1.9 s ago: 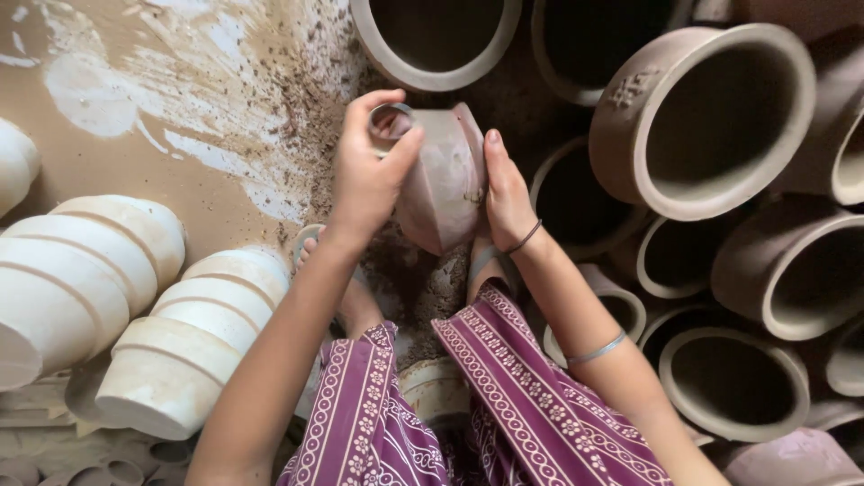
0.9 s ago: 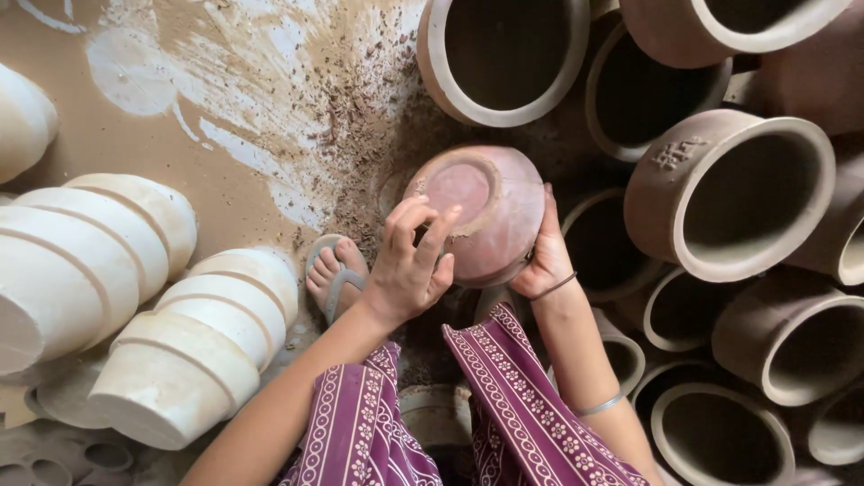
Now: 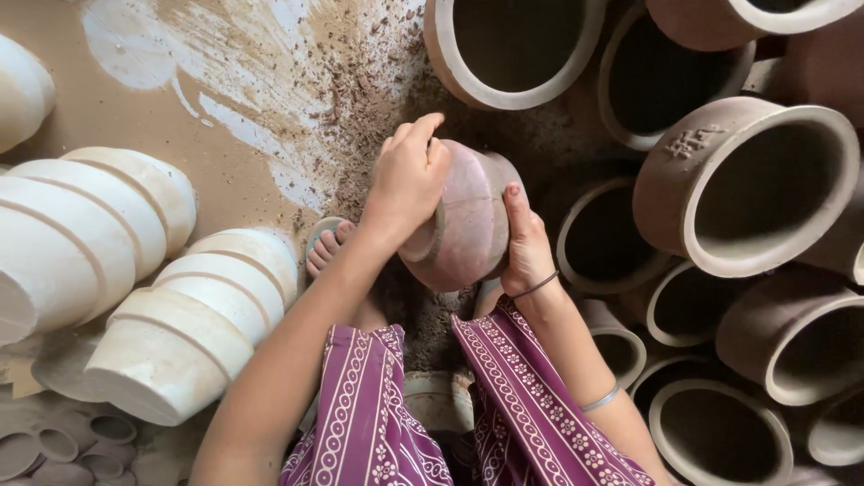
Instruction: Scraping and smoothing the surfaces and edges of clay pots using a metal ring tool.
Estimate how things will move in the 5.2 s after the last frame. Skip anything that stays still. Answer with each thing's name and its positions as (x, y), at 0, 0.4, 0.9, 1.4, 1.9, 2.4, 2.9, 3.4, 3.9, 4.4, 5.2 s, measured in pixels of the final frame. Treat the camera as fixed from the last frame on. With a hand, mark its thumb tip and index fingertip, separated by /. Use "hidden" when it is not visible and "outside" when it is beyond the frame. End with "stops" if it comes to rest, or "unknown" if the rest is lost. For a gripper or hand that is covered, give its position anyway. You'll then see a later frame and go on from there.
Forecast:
embossed pinkish clay pot: (459, 219) (467, 199) (458, 227) (455, 235) (479, 229) (472, 234) (478, 231) (476, 227) (480, 217) (473, 224) (466, 230)
metal ring scraping tool: hidden hidden hidden (372, 144) (414, 233) (430, 271) (434, 283) (473, 281) (407, 245) (456, 270) (416, 208)
left hand: (436, 141)/(435, 114) (413, 205)/(402, 163) (396, 137)/(395, 100) (374, 155)/(395, 102) (441, 256)/(394, 208) (454, 287)/(451, 234) (454, 300)/(456, 251) (490, 292)/(487, 245) (429, 266)/(420, 216) (476, 282)/(473, 233) (405, 234)/(422, 162)
right hand: (516, 184)/(481, 188) (547, 171)/(492, 170) (509, 244)/(493, 259) (480, 324)/(473, 275) (483, 285)/(477, 246) (522, 258)/(487, 248) (570, 257)/(487, 238) (588, 266)/(492, 254) (592, 213)/(485, 223) (597, 283)/(482, 269) (601, 292)/(485, 271)

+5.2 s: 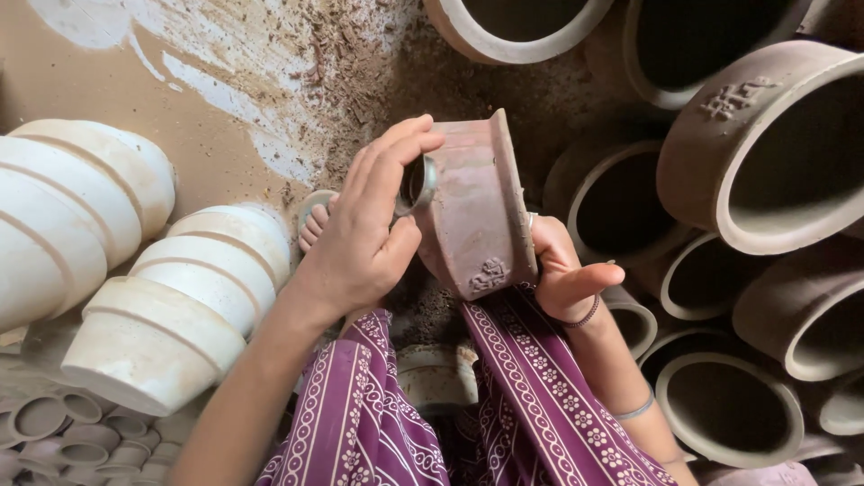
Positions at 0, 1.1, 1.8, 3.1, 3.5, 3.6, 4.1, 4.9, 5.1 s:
embossed pinkish clay pot: (473, 205) (464, 184) (459, 180) (465, 191) (485, 185) (486, 185) (489, 170) (463, 155) (452, 155)
metal ring scraping tool: (416, 184) (488, 243) (494, 267) (418, 98) (465, 271) (472, 276) (430, 236) (421, 194) (428, 186)
left hand: (404, 213)/(423, 130) (507, 259)/(484, 189) (504, 295)/(519, 228) (434, 120)/(421, 47) (488, 283)/(481, 237) (485, 280)/(485, 241) (457, 248)/(431, 190) (452, 208)/(463, 169) (497, 200)/(521, 159)
right hand: (623, 279)/(492, 248) (603, 280)/(482, 244) (620, 300)/(483, 256) (611, 214)/(482, 222) (552, 154)/(499, 144) (551, 153)/(493, 144) (562, 136)/(503, 122) (549, 129)/(499, 123) (542, 124)/(490, 127)

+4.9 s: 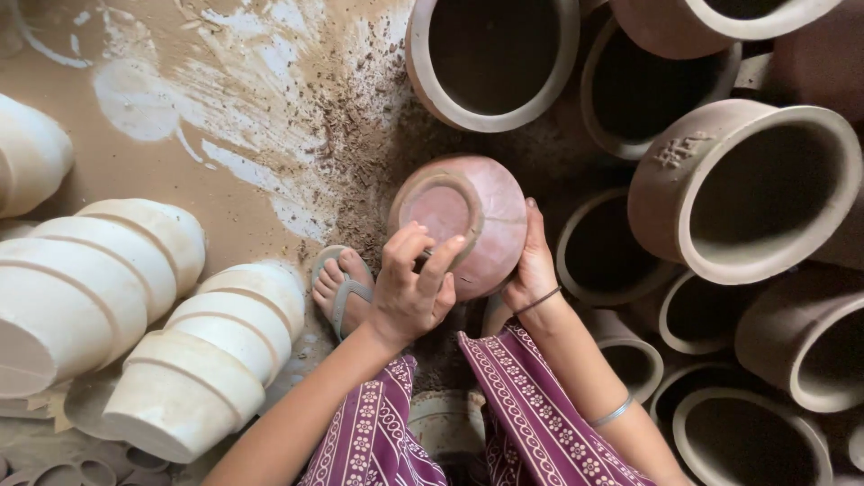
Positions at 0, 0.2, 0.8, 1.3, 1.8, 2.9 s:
embossed pinkish clay pot: (462, 224) (452, 224) (450, 223) (460, 233) (451, 242) (459, 253)
metal ring scraping tool: (423, 261) (428, 255) (445, 235) (462, 215) (376, 161) (394, 233)
left hand: (450, 271)/(456, 239) (488, 263)/(503, 229) (501, 293)/(527, 255) (470, 248)/(492, 208) (372, 174)/(392, 127) (394, 260)/(402, 187)
right hand: (533, 200)/(491, 196) (525, 196)/(483, 200) (522, 186)/(485, 195) (520, 216)/(479, 220) (493, 273)/(471, 269) (538, 277)/(477, 279)

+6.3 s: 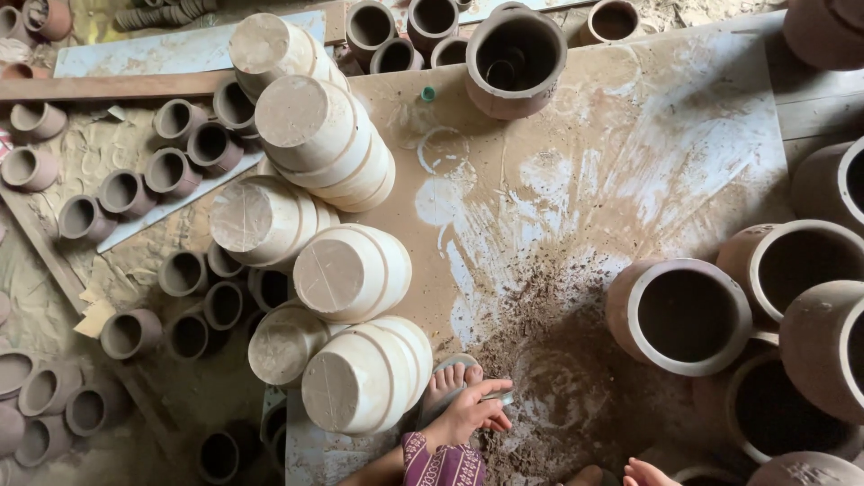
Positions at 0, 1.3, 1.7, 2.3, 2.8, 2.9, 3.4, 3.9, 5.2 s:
metal ring scraping tool: (498, 401) (477, 413) (481, 411) (488, 407) (494, 404) (492, 404) (484, 404) (480, 397) (558, 446)
grey-brown clay pot: (834, 189) (834, 189) outside (824, 127) (577, 353) (579, 375) (570, 372) (566, 392) (575, 389)
left hand: (497, 400)/(510, 385) (471, 408)/(483, 397) unknown
right hand: (630, 475)/(630, 457) (802, 220)/outside (839, 213)/(856, 213) (815, 129)/(819, 140) (562, 328)/(590, 338) (556, 356)/(584, 362) (552, 419)/(565, 402) (554, 452)/(556, 425) (567, 452)/(570, 439)

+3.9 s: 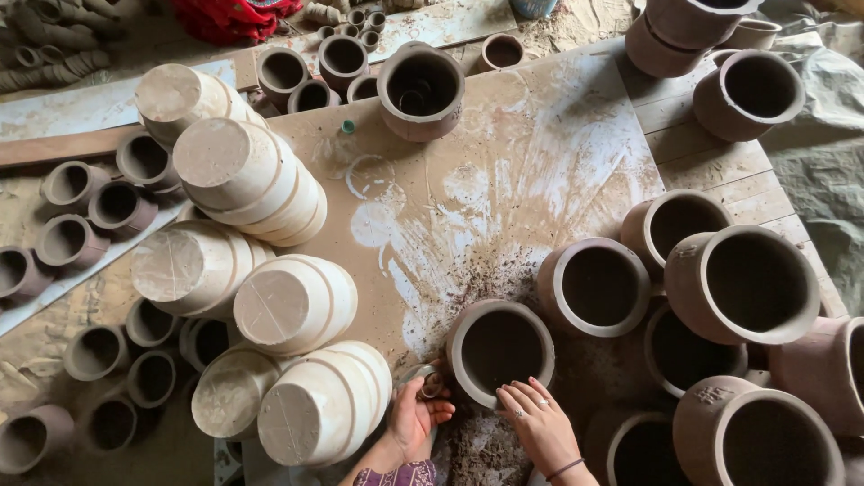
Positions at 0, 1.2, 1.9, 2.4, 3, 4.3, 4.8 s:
metal ring scraping tool: (431, 385) (498, 395) (511, 408) (516, 399) (520, 402) (490, 288) (463, 298)
grey-brown clay pot: (501, 354) (502, 342) (502, 342) (502, 342) (502, 342) (481, 339) (469, 334)
left hand: (419, 377)/(437, 380) (500, 391)/(501, 395) (517, 430)/(512, 390) (522, 428)/(518, 373) (528, 427)/(527, 376) (495, 283)/(505, 282) (526, 372)/(524, 367)
right hand: (504, 415)/(501, 389) (506, 398)/(505, 383) (518, 400)/(515, 389) (529, 398)/(526, 385) (527, 402)/(522, 386) (448, 372)/(452, 372) (472, 385)/(470, 384)

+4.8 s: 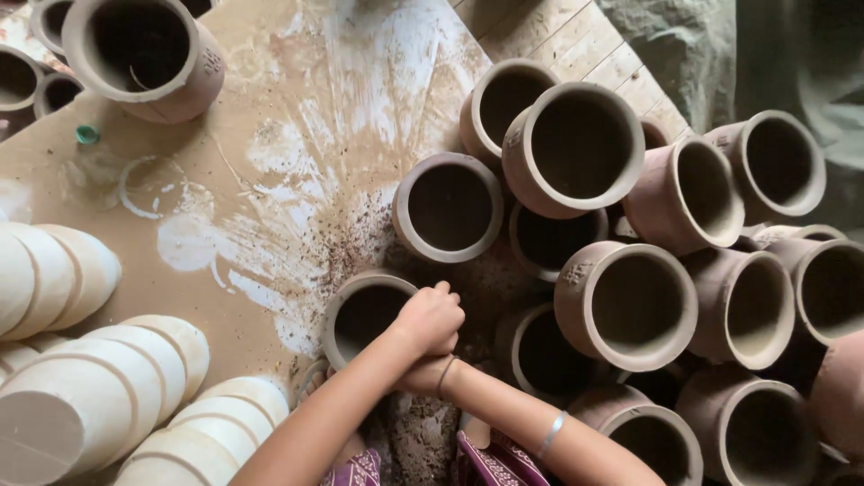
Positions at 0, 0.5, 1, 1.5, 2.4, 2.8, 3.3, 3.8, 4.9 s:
metal ring scraping tool: (337, 299) (316, 322) hidden hidden (363, 287) (349, 302) (331, 321) (320, 339) (405, 313)
grey-brown clay pot: (374, 321) (377, 322) (390, 335) (382, 335) (391, 334) (392, 336) (388, 338) (386, 327) (390, 298)
left hand: (439, 332)/(436, 327) (323, 315)/(325, 297) (412, 284)/(414, 283) (452, 344)/(445, 341) (372, 282)/(382, 273) (454, 365)/(455, 360) (340, 309)/(337, 288) (333, 341)/(306, 301) (422, 323)/(410, 286)
right hand: (401, 366)/(401, 363) (363, 405)/(366, 378) (373, 382)/(374, 377) (405, 380)/(392, 373) (372, 384)/(378, 379) (389, 387)/(388, 380) (389, 384)/(396, 379) (408, 312)/(417, 329) (430, 276)/(411, 308)

